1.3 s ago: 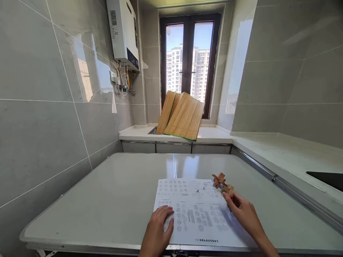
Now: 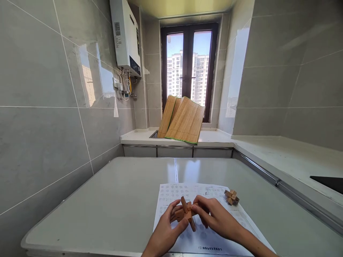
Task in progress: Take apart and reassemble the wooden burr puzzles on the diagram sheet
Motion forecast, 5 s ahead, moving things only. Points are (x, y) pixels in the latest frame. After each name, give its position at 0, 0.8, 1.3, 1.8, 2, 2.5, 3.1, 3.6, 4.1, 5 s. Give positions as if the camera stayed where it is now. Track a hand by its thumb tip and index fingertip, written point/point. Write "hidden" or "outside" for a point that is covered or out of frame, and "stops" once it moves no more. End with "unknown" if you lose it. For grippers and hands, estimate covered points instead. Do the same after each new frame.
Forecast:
reddish wooden cross puzzle: (187, 212) (190, 216) (192, 217) (191, 211) (196, 214) (198, 213) (194, 195) (192, 194) hidden hidden
reddish notched wooden slat: hidden hidden hidden hidden hidden hidden hidden hidden (189, 196) (171, 193)
reddish notched wooden slat: hidden hidden hidden hidden hidden hidden hidden hidden (192, 187) (186, 197)
reddish slotted wooden slat: hidden hidden hidden hidden hidden hidden hidden hidden (198, 193) (193, 200)
left hand: (188, 218)/(184, 200) (193, 235)/(190, 205) (193, 238)/(191, 200) (203, 237)/(191, 192) (210, 246)/(198, 194) (214, 254)/(198, 193) (203, 211)/(200, 195) (195, 205)/(192, 199) (184, 200)/(182, 199) (175, 189)/(182, 197)
right hand: (192, 205)/(194, 214) (199, 214)/(198, 220) (202, 218)/(201, 225) (205, 215)/(200, 217) (203, 204)/(207, 221) (203, 205)/(202, 221) (200, 193)/(198, 200) (196, 194)/(196, 199) (201, 192)/(201, 196) (198, 194)/(193, 200)

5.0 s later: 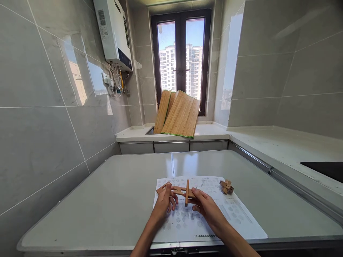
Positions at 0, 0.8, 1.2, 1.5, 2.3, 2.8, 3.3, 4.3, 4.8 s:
reddish notched wooden slat: (181, 191) (177, 198) (167, 196) (169, 194) (168, 191) (164, 190) stops
reddish slotted wooden slat: (187, 193) (186, 199) (192, 196) (183, 199) (169, 196) (165, 194) (162, 193) (165, 192) (165, 192)
left hand: (170, 184)/(178, 191) (171, 192)/(176, 198) (160, 192)/(164, 199) (162, 191)/(163, 197) (162, 194)/(163, 194) (161, 202)/(161, 201) stops
right hand: (192, 187)/(187, 193) (187, 198)/(183, 191) (192, 194)/(190, 193) (179, 197)/(183, 192) (169, 197)/(170, 194) (161, 193)/(161, 192) (161, 195)/(162, 192) (214, 203)/(215, 204) (216, 205)/(216, 206)

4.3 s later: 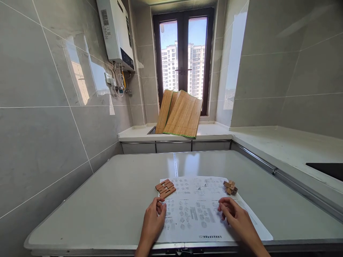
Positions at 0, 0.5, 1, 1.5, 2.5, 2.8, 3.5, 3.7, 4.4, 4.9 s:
pale wooden block burr puzzle: (230, 188) (230, 188) (230, 188) (230, 188) (230, 188) (230, 187) (220, 187) (207, 192) (194, 200) (196, 202)
left hand: (165, 203)/(166, 203) (166, 203)/(165, 203) (166, 203)/(166, 203) (166, 202)/(166, 203) (166, 202)/(166, 202) (167, 202)/(166, 203) (167, 201)/(167, 202) (184, 202)/(183, 198) (201, 213)/(194, 192) (204, 211)/(198, 204)
right hand: (219, 204)/(219, 205) (221, 205)/(221, 206) (221, 205)/(221, 207) (221, 206)/(221, 207) (224, 203)/(223, 204) (233, 189)/(239, 188) (224, 185)/(224, 190) (212, 191)/(210, 194) (200, 204)/(198, 202) (205, 205)/(201, 204)

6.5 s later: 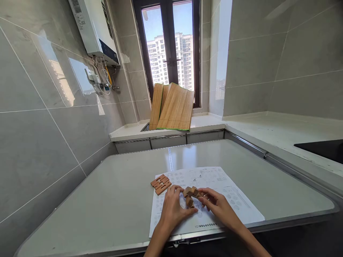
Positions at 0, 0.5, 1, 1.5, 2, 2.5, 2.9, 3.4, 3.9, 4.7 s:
pale notched wooden block: hidden (177, 198) (173, 195) (169, 192) (169, 192) (161, 195) stops
pale notched wooden block: hidden (191, 197) (188, 197) (179, 192) (172, 201) (162, 198) stops
pale notched wooden block: hidden (196, 191) (192, 190) (188, 192) (183, 205) (166, 201) stops
left hand: (196, 212)/(187, 195) (183, 208)/(177, 192) (178, 202)/(180, 187) (183, 194)/(183, 205) (171, 207)/(174, 198) (158, 203)/(157, 198) (152, 204)/(151, 206) stops
right hand: (200, 198)/(196, 191) (201, 196)/(198, 191) (198, 195)/(195, 190) (195, 196)/(189, 194) (190, 205)/(187, 204) (173, 199)/(169, 195) (192, 202)/(189, 201) (195, 202)/(193, 204) stops

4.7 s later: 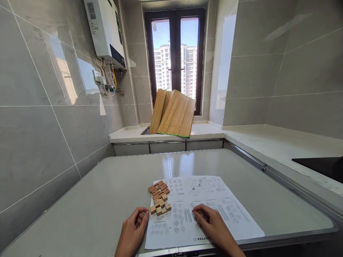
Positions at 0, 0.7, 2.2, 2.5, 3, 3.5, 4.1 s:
reddish notched wooden slat: (156, 186) (156, 186) (156, 186) (156, 186) (160, 183) (163, 181) (169, 179)
reddish notched wooden slat: (159, 190) (159, 190) (159, 190) (159, 190) (163, 187) (165, 185) (171, 183)
reddish slotted wooden slat: (161, 194) (161, 194) (161, 194) (161, 194) (161, 194) (167, 190) (173, 188)
left hand: (150, 211)/(150, 215) (150, 211)/(149, 215) (149, 212)/(148, 216) (149, 210)/(149, 214) (160, 192)/(158, 188) (163, 188)/(161, 184) (170, 189)/(167, 186)

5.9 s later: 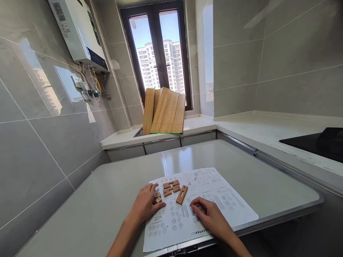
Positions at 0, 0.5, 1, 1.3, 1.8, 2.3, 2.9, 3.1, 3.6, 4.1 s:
reddish notched wooden slat: (171, 183) (177, 184) (181, 188) stops
reddish notched wooden slat: (171, 190) (177, 190) (183, 195) (184, 196) (184, 196) (184, 199) (185, 204) stops
reddish slotted wooden slat: (182, 195) (182, 195) (191, 202) (197, 203) (198, 201) (197, 200) (197, 199) (196, 198) (195, 198) (192, 196)
left hand: (165, 203)/(161, 189) (176, 194)/(174, 191) (183, 202)/(179, 195) (183, 206)/(178, 200) (181, 202)/(177, 204) (183, 203)/(182, 207) (180, 206)/(180, 220) stops
right hand: (192, 205)/(191, 209) (193, 208)/(189, 204) (192, 211)/(189, 203) (196, 207)/(194, 202) (199, 202)/(198, 197) (198, 202)/(198, 200) (198, 200)/(201, 207) (196, 199)/(200, 208) (195, 201)/(198, 206) (196, 203)/(190, 198)

